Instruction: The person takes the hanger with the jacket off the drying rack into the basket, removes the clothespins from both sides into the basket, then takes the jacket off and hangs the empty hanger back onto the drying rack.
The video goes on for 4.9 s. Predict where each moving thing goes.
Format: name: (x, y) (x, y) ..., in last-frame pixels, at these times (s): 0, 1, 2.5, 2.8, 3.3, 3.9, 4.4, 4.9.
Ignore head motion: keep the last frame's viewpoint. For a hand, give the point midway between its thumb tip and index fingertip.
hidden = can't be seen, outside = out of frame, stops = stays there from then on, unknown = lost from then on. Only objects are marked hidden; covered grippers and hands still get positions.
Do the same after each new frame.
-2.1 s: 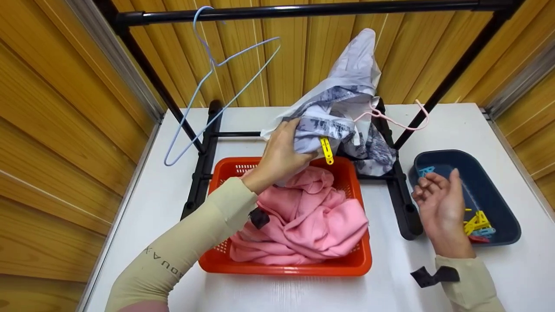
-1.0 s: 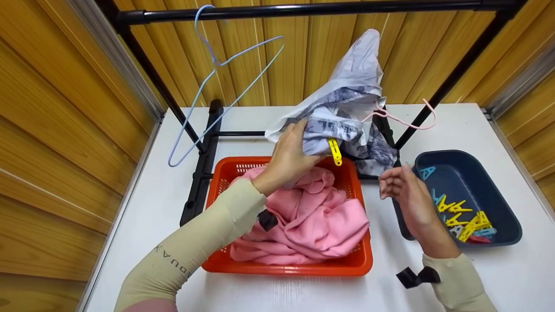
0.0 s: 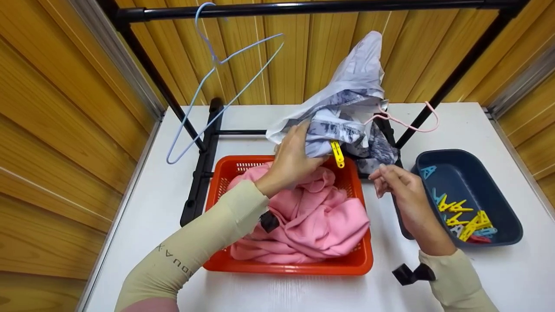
yellow clothespin: (338, 154) (338, 155) (339, 154) (343, 158) (365, 158) (393, 154) (415, 151) hidden
right hand: (381, 177) (355, 173) (348, 173) (354, 178) (371, 174) (393, 168) (416, 163) unknown

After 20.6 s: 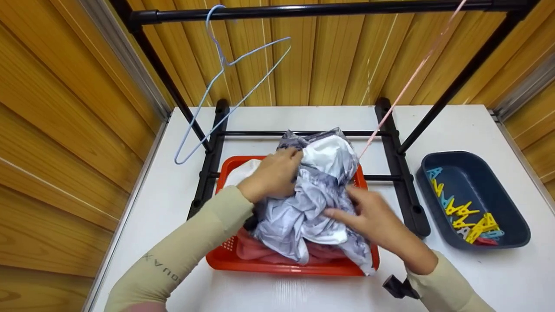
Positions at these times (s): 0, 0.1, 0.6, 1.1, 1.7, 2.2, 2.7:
white and grey jacket: (309, 198) (311, 199) (311, 201) (316, 203) (303, 216) (305, 211) hidden
left hand: (304, 173) (308, 177) (321, 148) (316, 165) (329, 207) (311, 196) unknown
right hand: (336, 214) (338, 202) (325, 221) (328, 220) (331, 228) (326, 205) unknown

